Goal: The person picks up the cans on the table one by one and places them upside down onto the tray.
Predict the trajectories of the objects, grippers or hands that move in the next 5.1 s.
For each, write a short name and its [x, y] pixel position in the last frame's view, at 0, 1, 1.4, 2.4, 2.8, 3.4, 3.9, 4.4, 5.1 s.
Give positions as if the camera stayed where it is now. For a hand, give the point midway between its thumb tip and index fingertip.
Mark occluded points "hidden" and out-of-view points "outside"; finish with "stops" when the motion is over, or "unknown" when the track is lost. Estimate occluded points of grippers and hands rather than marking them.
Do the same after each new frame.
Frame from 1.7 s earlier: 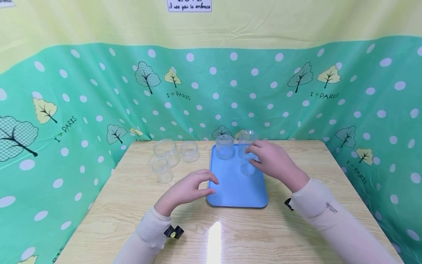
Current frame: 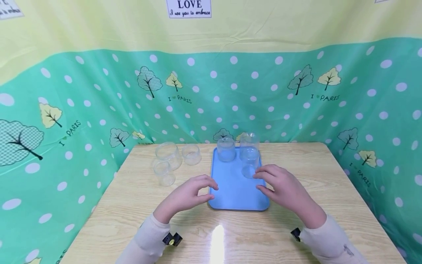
left hand: [213, 195] [203, 186] [191, 177] [167, 167] [166, 167] [165, 170] stops
right hand: [254, 184] [253, 188] [254, 188] [253, 192] [253, 195] stops

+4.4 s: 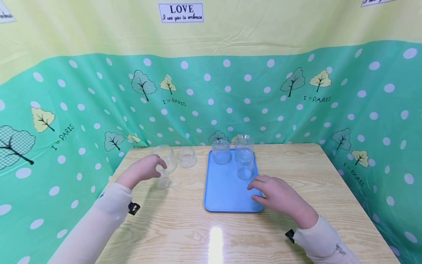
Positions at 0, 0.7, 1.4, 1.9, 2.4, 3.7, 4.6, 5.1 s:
tall clear plastic can: [161, 176] [161, 175] [164, 170] [169, 164] [176, 160] [197, 163] [210, 169] [211, 172]
left hand: [159, 173] [157, 172] [158, 168] [163, 164] [166, 162] [181, 167] [192, 174] [194, 176]
right hand: [248, 197] [249, 196] [253, 193] [254, 191] [255, 188] [253, 181] [261, 171] [255, 175]

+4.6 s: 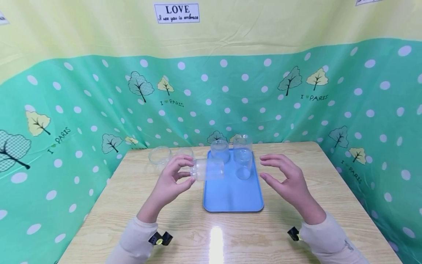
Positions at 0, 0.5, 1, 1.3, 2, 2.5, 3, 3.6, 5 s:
tall clear plastic can: [208, 169] [210, 173] [220, 176] [224, 179] [227, 181] [228, 181] [228, 182] [227, 182] [230, 176]
left hand: [191, 174] [192, 177] [202, 182] [206, 184] [209, 186] [210, 187] [209, 187] [208, 186] [203, 180]
right hand: [260, 170] [254, 174] [246, 180] [242, 184] [241, 186] [241, 187] [241, 188] [241, 187] [245, 182]

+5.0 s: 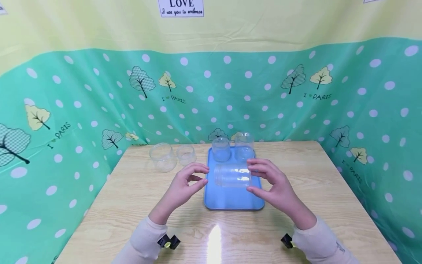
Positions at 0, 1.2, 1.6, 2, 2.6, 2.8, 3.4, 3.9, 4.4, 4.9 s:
tall clear plastic can: [233, 175] [226, 153] [221, 153] [218, 154] [218, 157] [218, 158] [220, 161] stops
left hand: [206, 178] [208, 186] [209, 188] [209, 189] [209, 190] [209, 190] stops
right hand: [248, 181] [229, 151] [220, 151] [215, 151] [214, 154] [214, 155] [215, 158] stops

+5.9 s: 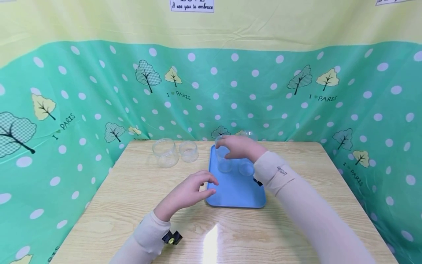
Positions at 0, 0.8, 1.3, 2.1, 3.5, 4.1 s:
right hand: [219, 154] [225, 156] [233, 158] [243, 168] [255, 183] [252, 184]

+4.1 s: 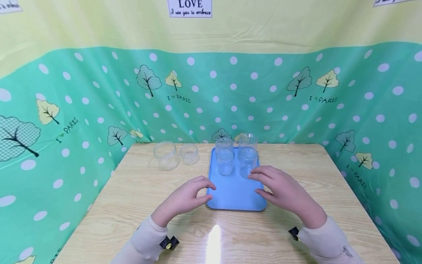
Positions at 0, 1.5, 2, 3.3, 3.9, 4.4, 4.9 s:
left hand: [211, 195] [208, 159] [207, 150] [198, 148] [195, 151] [195, 153] [193, 155]

